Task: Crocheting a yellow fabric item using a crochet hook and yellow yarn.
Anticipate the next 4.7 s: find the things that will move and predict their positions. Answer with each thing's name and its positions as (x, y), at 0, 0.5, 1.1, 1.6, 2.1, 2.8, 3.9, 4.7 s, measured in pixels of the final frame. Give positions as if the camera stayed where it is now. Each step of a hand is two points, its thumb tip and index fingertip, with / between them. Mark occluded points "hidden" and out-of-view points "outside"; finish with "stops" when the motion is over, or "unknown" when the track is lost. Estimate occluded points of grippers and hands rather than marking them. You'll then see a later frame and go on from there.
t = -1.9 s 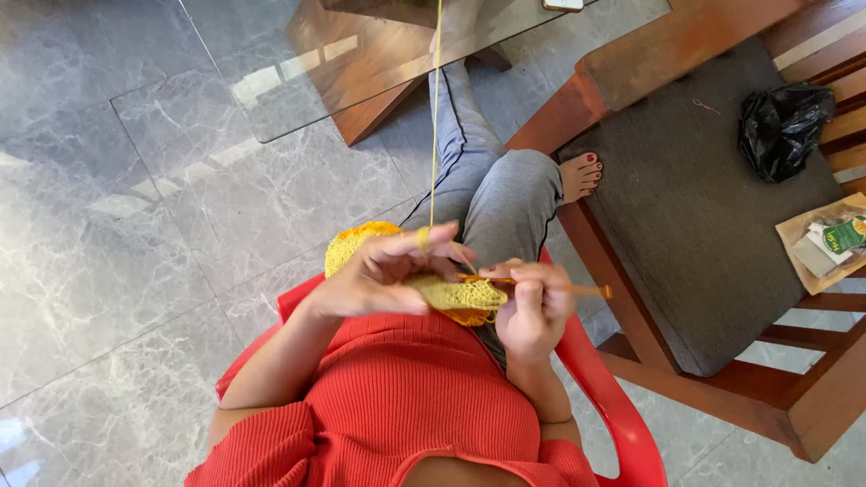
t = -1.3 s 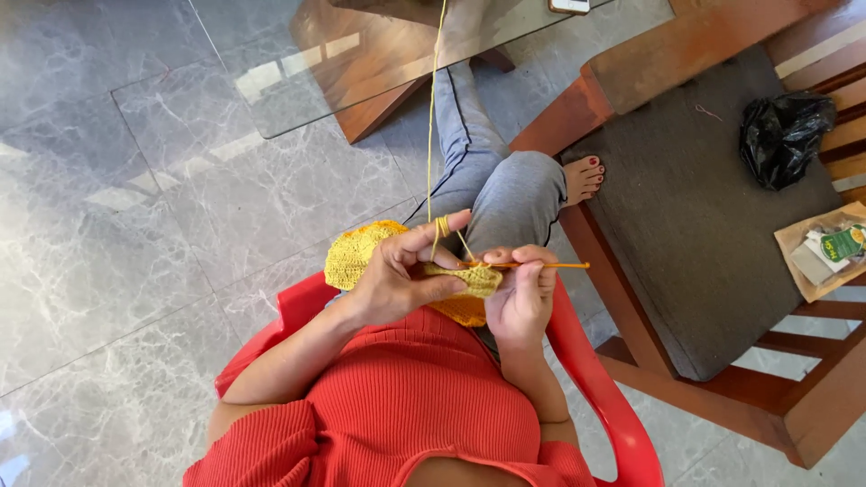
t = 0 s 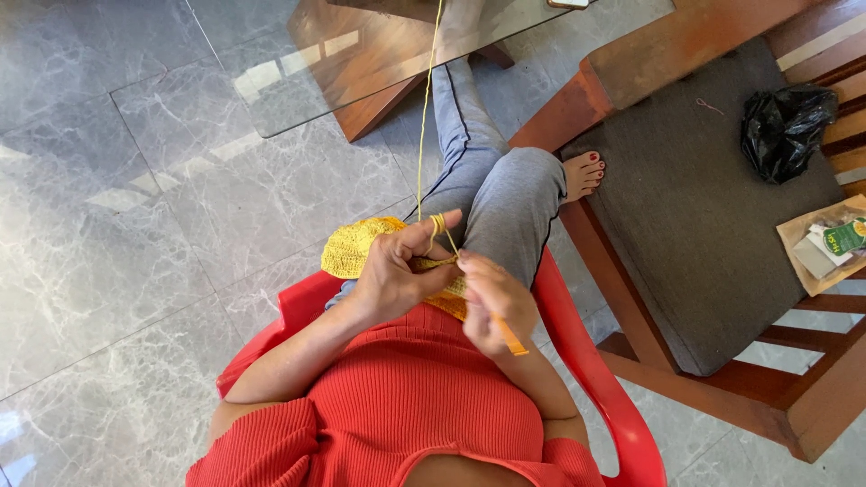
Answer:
orange crochet hook: (492, 310) (511, 321) (519, 280) (530, 276) (481, 289) (530, 301) (489, 292) (521, 274)
yellow and orange crocheted fabric: (403, 268) (405, 270) (412, 272) (428, 278) (404, 269) (412, 272) (406, 268) (414, 276)
left hand: (453, 272)/(459, 220) (455, 278)/(461, 229) (453, 276)/(456, 252) (408, 262)/(405, 290) (466, 280)/(440, 196) (457, 287)/(460, 219) (460, 278)/(458, 208) (445, 302)/(467, 259)
right hand: (467, 285)/(465, 276) (503, 329)/(499, 308) (516, 279)/(501, 273) (541, 276)/(521, 281) (463, 276)/(466, 269) (528, 302)/(511, 292) (476, 291)/(472, 277) (527, 271)/(511, 270)

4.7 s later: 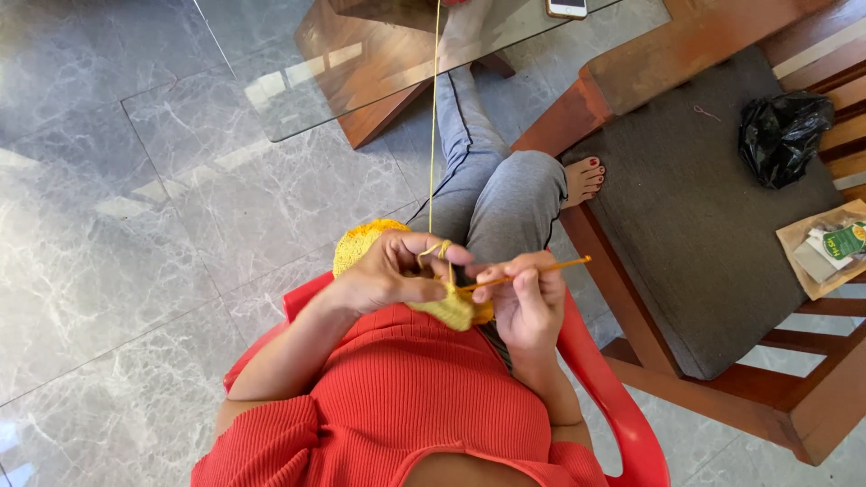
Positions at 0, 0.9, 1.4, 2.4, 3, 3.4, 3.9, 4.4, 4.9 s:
orange crochet hook: (522, 275) (493, 270) (493, 268) (560, 296) (524, 296) (514, 284) (517, 278) (534, 276) (532, 289)
yellow and orange crocheted fabric: (417, 276) (410, 269) (410, 270) (450, 286) (429, 280) (424, 278) stops
left hand: (447, 301)/(469, 258) (467, 281)/(453, 207) (457, 269)/(450, 212) (448, 261)/(425, 282) (470, 295)/(416, 189) (469, 294)/(439, 202) (470, 307)/(454, 201) (464, 302)/(471, 216) (453, 293)/(471, 222)
right hand: (528, 271)/(512, 270) (494, 270)/(482, 264) (493, 266)/(485, 263) (568, 298)/(567, 296) (514, 294)/(525, 292) (509, 283)/(513, 279) (523, 277)/(515, 270) (546, 277)/(528, 271) (532, 287)/(519, 279)

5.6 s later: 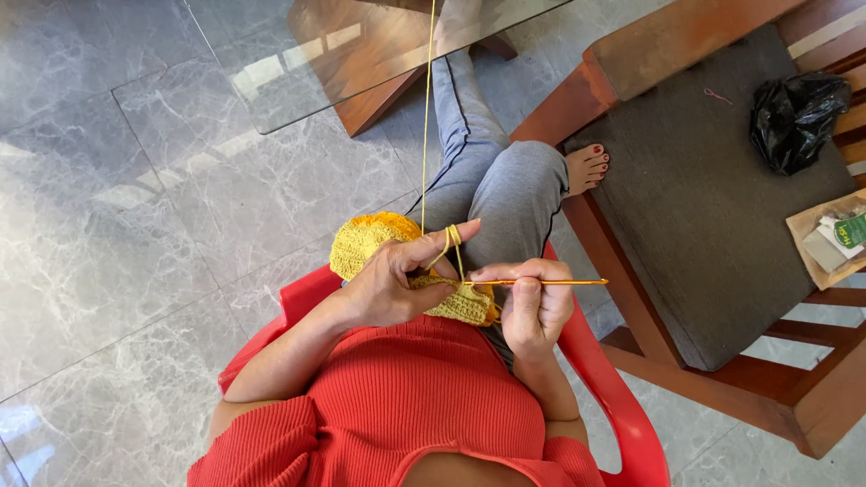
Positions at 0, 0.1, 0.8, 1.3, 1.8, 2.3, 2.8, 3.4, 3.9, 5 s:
orange crochet hook: (536, 283) (536, 283) (515, 292) (472, 285) (518, 315) (494, 290) (494, 286) (531, 289) (507, 276) (507, 298)
left hand: (451, 289)/(475, 225) (450, 290)/(476, 225) (447, 279)/(475, 222) (459, 266)/(440, 189) (455, 279)/(447, 189) (465, 286)/(459, 204) (459, 281)/(457, 207) (452, 281)/(465, 237) (458, 287)/(469, 233) (459, 277)/(455, 217)
right hand: (536, 281)/(520, 272) (534, 282)/(519, 273) (500, 282)/(492, 278) (459, 277)/(461, 270) (506, 312)/(509, 302) (485, 286)/(486, 279) (492, 290)/(485, 280) (540, 284)/(527, 286) (517, 277)/(503, 270) (496, 299)/(492, 285)

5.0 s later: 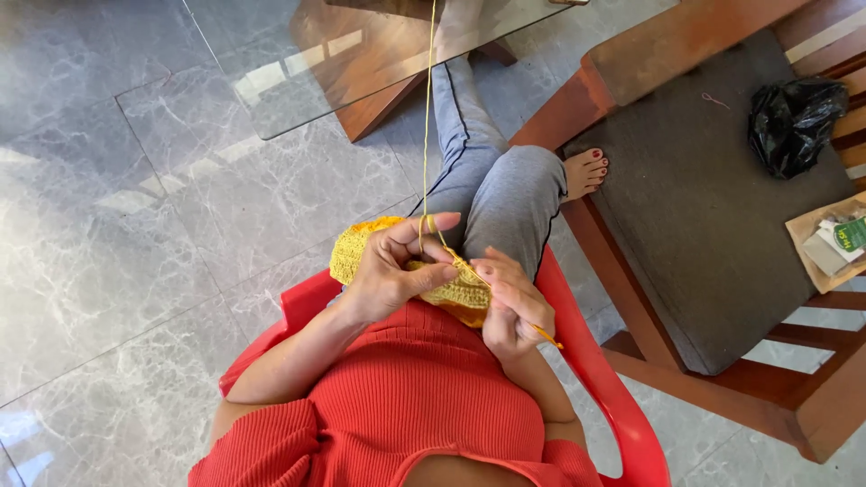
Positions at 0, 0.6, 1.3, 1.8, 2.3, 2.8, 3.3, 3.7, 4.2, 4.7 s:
orange crochet hook: (506, 300) (521, 313) (510, 274) (519, 270) (514, 280) (518, 276) (503, 277) (538, 268) (559, 282) (689, 329)
yellow and orange crocheted fabric: (413, 273) (415, 283) (411, 274) (411, 275) (412, 279) (412, 273) (409, 269) (443, 279) (451, 279) (502, 290)
left hand: (459, 279)/(455, 220) (436, 304)/(458, 269) (464, 296)/(469, 247) (460, 304)/(472, 252) (452, 314)/(475, 269) (462, 273)/(466, 250) (470, 275)/(464, 223) (440, 256)/(432, 245) (380, 267)/(388, 268) (352, 278)/(373, 235)
right hand: (495, 301)/(491, 288) (522, 324)/(509, 313) (524, 270)/(510, 266) (532, 266)/(515, 263) (533, 277)/(518, 275) (514, 275)/(500, 270) (485, 268)/(473, 267) (523, 269)/(513, 270) (544, 278)/(534, 274) (680, 331)/(676, 325)

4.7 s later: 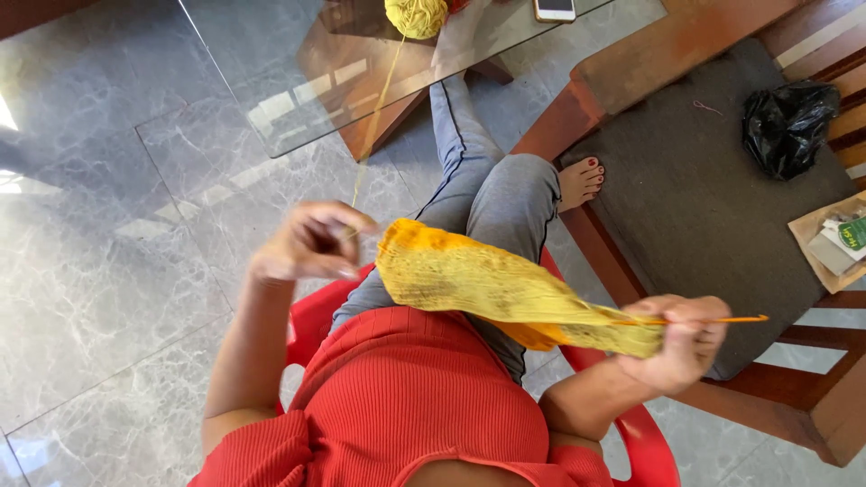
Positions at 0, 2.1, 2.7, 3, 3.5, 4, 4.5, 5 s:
orange crochet hook: (690, 321) (712, 281) (638, 209) (657, 190) (627, 214) (588, 218) (552, 238) (550, 229)
yellow and orange crocheted fabric: (503, 289) (523, 276) (516, 225) (501, 235) (492, 244) (476, 244) (444, 241) (450, 253)
left hand: (355, 276)/(374, 234) outside (459, 205)/(475, 132) (565, 227)/(572, 210) (523, 198)/(528, 117) (504, 223)/(499, 189) (501, 246)/(493, 184) (500, 250)/(498, 202)
right hand: (681, 323)/(677, 318) (704, 285)/(695, 279) (610, 217)/(598, 220) (630, 184)/(617, 185) (609, 208)/(602, 213) (565, 221)/(553, 223) (530, 225)/(522, 215) (538, 224)/(526, 223)

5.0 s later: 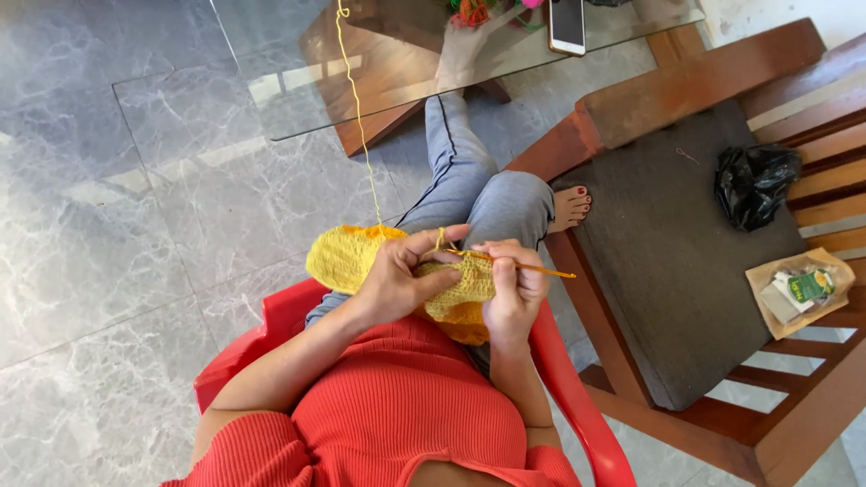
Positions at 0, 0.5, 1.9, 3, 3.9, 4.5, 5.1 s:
orange crochet hook: (511, 264) (512, 257) (483, 300) (507, 301) (515, 305) (522, 286) (486, 295)
left hand: (458, 279)/(461, 228) (456, 298)/(466, 259) (460, 278)/(438, 203) (456, 284)/(440, 197) (457, 292)/(449, 207) (453, 288)/(454, 218) (451, 287)/(447, 213)
right hand: (499, 258)/(488, 254) (511, 257)/(499, 264) (466, 294)/(470, 281) (495, 288)/(487, 283) (509, 298)/(497, 287) (515, 283)/(505, 281) (471, 293)/(465, 277)

